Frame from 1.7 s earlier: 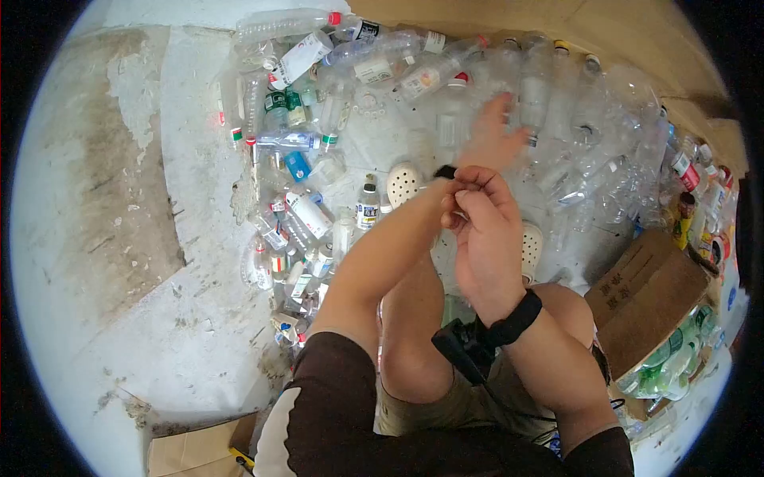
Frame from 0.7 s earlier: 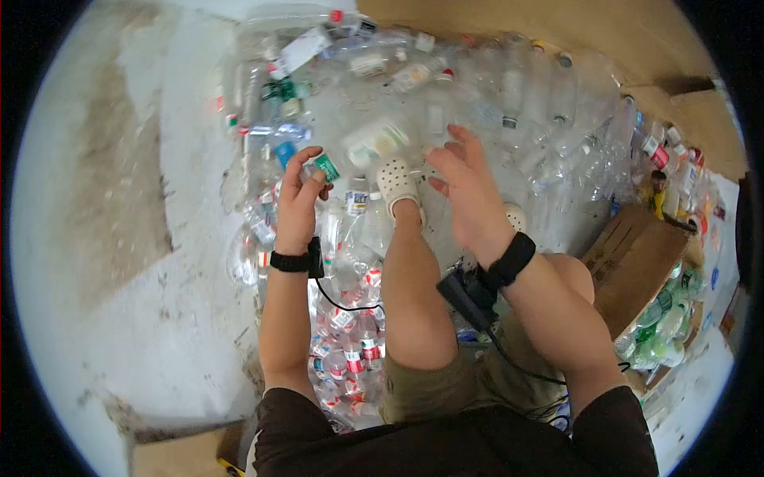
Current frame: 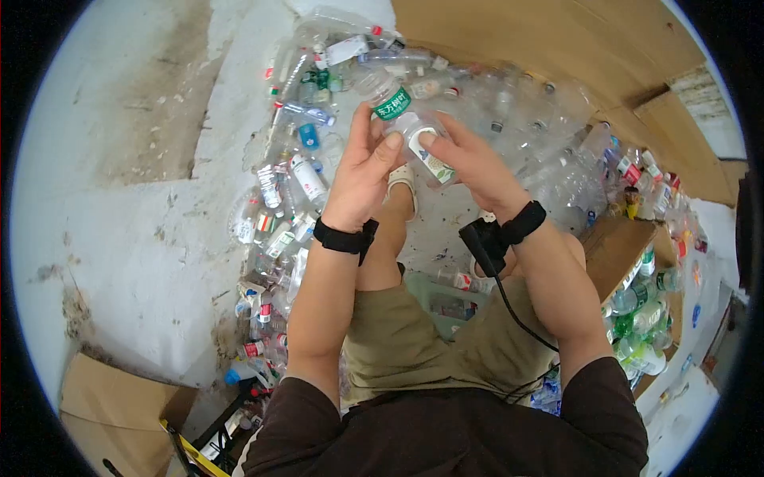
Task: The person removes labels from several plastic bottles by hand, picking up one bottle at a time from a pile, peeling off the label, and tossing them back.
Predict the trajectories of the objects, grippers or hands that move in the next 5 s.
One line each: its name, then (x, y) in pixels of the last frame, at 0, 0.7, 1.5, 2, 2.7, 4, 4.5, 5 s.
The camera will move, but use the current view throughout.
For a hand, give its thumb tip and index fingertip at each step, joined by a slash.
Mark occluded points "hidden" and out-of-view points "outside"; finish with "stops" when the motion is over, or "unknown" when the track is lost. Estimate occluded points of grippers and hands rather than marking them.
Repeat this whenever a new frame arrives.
clear tea bottle with green neck band and white label: (406, 125) (680, 354) (655, 362) hidden hidden hidden hidden (645, 343)
clear water bottle with dark green label: (308, 85) (308, 85) (308, 85) (308, 85) (308, 85) (437, 194) (391, 148) (663, 287)
milk tea bottle with cream and teal label: (322, 87) (322, 87) (322, 87) (322, 87) (322, 87) (320, 83) (323, 131) (283, 254)
left hand: (393, 133)/(372, 101) (288, 277)/(294, 250) (303, 318)/(304, 292) (322, 295)/(323, 280) (319, 107)/(299, 98) (337, 100)/(318, 91) (326, 155)/(324, 153) (299, 279)/(299, 266)
right hand: (428, 137)/(422, 119) (638, 285)/(627, 241) (641, 353)/(654, 356) (595, 314)/(595, 294) (414, 138)/(408, 138) (435, 119)/(446, 127) (424, 126)/(435, 133) (661, 318)/(663, 295)

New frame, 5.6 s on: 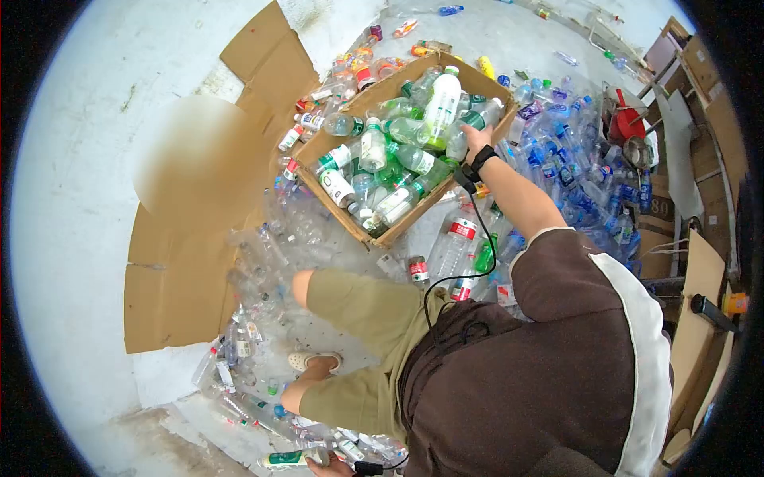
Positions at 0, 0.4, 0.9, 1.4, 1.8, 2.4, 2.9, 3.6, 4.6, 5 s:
milk tea bottle with cream and teal label: (292, 458) (270, 450) (268, 452) (284, 389) (436, 118) (454, 121) hidden hidden hidden hidden
clear tea bottle with green neck band and red-white label: hidden hidden hidden hidden hidden hidden hidden (279, 425) (254, 420) (261, 446)
left hand: (316, 453)/(310, 451) (312, 449)/(288, 448) (331, 442)/(293, 460) (341, 415)/(299, 416) (324, 428)/(305, 423) (321, 432)/(306, 425) (311, 449)/(301, 447) (280, 418)/(275, 425) (267, 442)/(250, 443) (265, 463)/(243, 466)
right hand: (460, 127)/(481, 123) (317, 308)/(304, 304) (295, 450)/(274, 434) (317, 391)/(294, 364) (427, 125)/(436, 123) (433, 128)/(447, 125) (295, 319)/(289, 318) (254, 380)/(254, 383) (237, 388)/(244, 390) (260, 425)/(265, 422)

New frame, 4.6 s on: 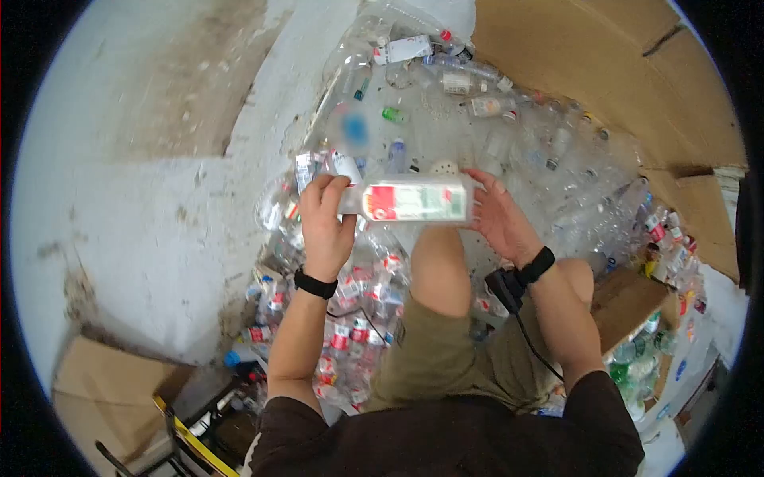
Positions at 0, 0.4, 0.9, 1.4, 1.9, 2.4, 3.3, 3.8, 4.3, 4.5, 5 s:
clear tea bottle with green neck band and red-white label: (406, 199) (431, 401) (447, 463) (430, 460) (486, 436) (498, 426) hidden hidden hidden hidden hidden
clear unlabeled bottle with red neck ring: (321, 123) (321, 123) (321, 123) (321, 123) (321, 123) (321, 123) (321, 123) (321, 123) (321, 123) (321, 123) (330, 107)
left hand: (347, 207)/(339, 176) (389, 411)/(346, 358) outside/(434, 460) outside/(430, 434) (453, 447)/(451, 433) (463, 450)/(474, 412) (446, 411)/(452, 382) (401, 383)/(402, 357) (376, 248)/(376, 237) (377, 191)/(373, 181) (340, 109)/(333, 105)
right hand: (487, 188)/(466, 178) (498, 428)/(473, 368) (468, 471)/(473, 446) (451, 468)/(454, 449) (459, 456)/(485, 419) (480, 449)/(492, 418) (661, 363)/(662, 355) (595, 369)/(592, 351) (495, 246)/(485, 239) (473, 196)/(465, 192) (496, 162)/(488, 160)

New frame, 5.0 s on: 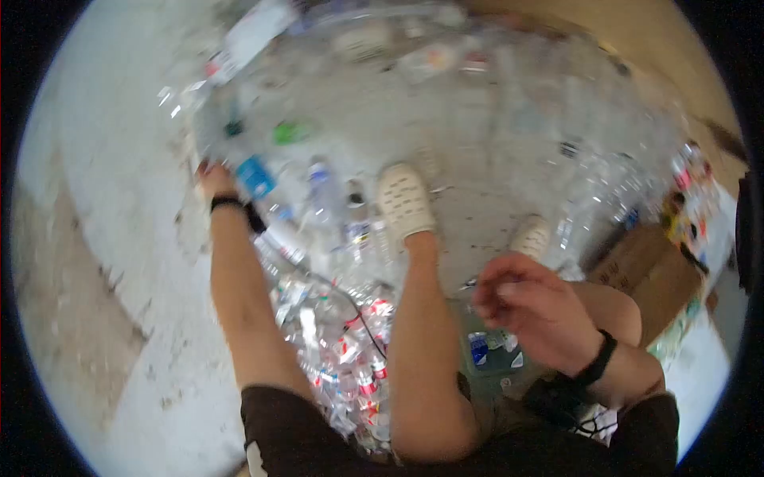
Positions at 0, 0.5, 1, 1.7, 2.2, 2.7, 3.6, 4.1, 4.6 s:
clear unlabeled bottle with red neck ring: (209, 161) (442, 92) (472, 141) stops
bluish Ganten water bottle with white cap: (321, 193) (321, 193) (321, 193) (387, 216) (621, 83) (631, 119) (648, 100) hidden outside
left hand: (220, 159)/(211, 156) (417, 196)/(409, 178) (377, 154)/(345, 131) (361, 212)/(372, 156) (573, 87)/(538, 40) (363, 232)/(330, 206) (588, 110)/(540, 72) (526, 438)/outside outside
right hand: (506, 290)/(485, 277) (485, 351)/(469, 344) (483, 337)/(467, 330) (470, 344)/(455, 336) (531, 302)/(522, 292) (503, 327)/(491, 321) (569, 300)/(568, 286) (615, 445)/(623, 400) outside/(567, 463)

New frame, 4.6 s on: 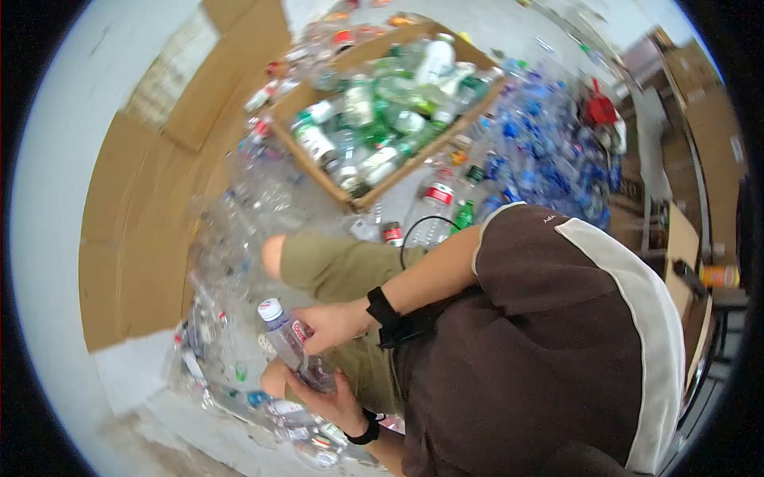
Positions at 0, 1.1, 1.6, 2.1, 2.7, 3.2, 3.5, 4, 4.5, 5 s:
bluish Ganten water bottle with white cap: (296, 346) (522, 172) hidden hidden hidden hidden hidden hidden hidden hidden
clear bottle with blue label and blue neck ring: (257, 398) (257, 398) (257, 398) (257, 398) (257, 398) (257, 398) (250, 400) (246, 430) (300, 432) (303, 419)
left hand: (335, 372)/(278, 369) (329, 361)/(307, 347) (313, 372)/(293, 361) (297, 433)/(283, 427) (313, 401)/(310, 401) (275, 393)/(278, 405) (269, 405)/(273, 409) (269, 459)/(250, 454) (300, 466)/(281, 462) (297, 450)/(282, 445)
right hand: (305, 351)/(288, 336) (512, 172)/(510, 171) (520, 181)/(520, 184) (361, 195)/(350, 203) (234, 359)/(237, 362) (218, 352)/(221, 353) (220, 355)/(222, 356) (252, 429)/(221, 428) (314, 434)/(287, 425) (309, 417)/(292, 407)

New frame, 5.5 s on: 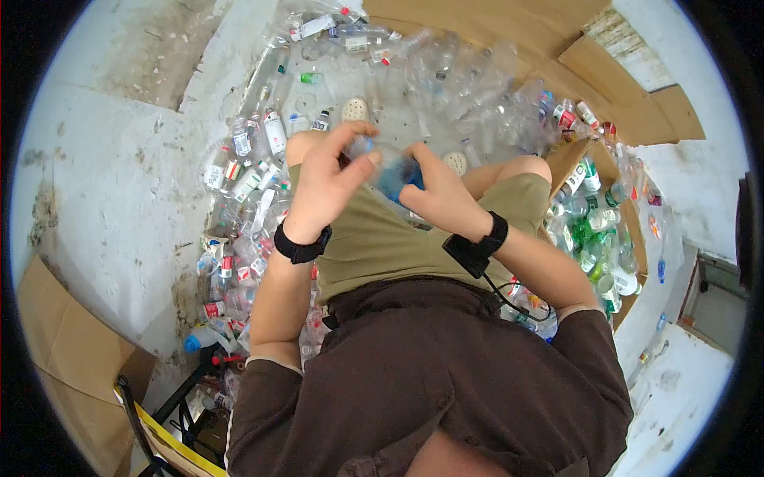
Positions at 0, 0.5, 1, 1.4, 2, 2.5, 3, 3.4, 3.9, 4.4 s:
clear bottle with blue label and blue neck ring: (396, 174) (388, 171) (391, 170) (406, 173) (402, 175) (416, 171) (433, 182) (444, 183) (422, 182) (419, 186)
left hand: (373, 157)/(365, 128) (395, 186)/(372, 118) (398, 189)/(377, 127) (414, 194)/(392, 132) (407, 201)/(393, 145) (412, 190)/(400, 135) (416, 202)/(421, 147) (430, 204)/(429, 147) (432, 193)/(414, 133) (417, 175)/(418, 141)
right hand: (402, 187)/(410, 164) (404, 168)/(402, 142) (407, 172)/(393, 147) (418, 176)/(405, 149) (418, 190)/(404, 153) (429, 185)/(422, 185) (440, 191)/(436, 196) (436, 198)/(435, 202) (448, 187)/(450, 174) (432, 204)/(427, 167)

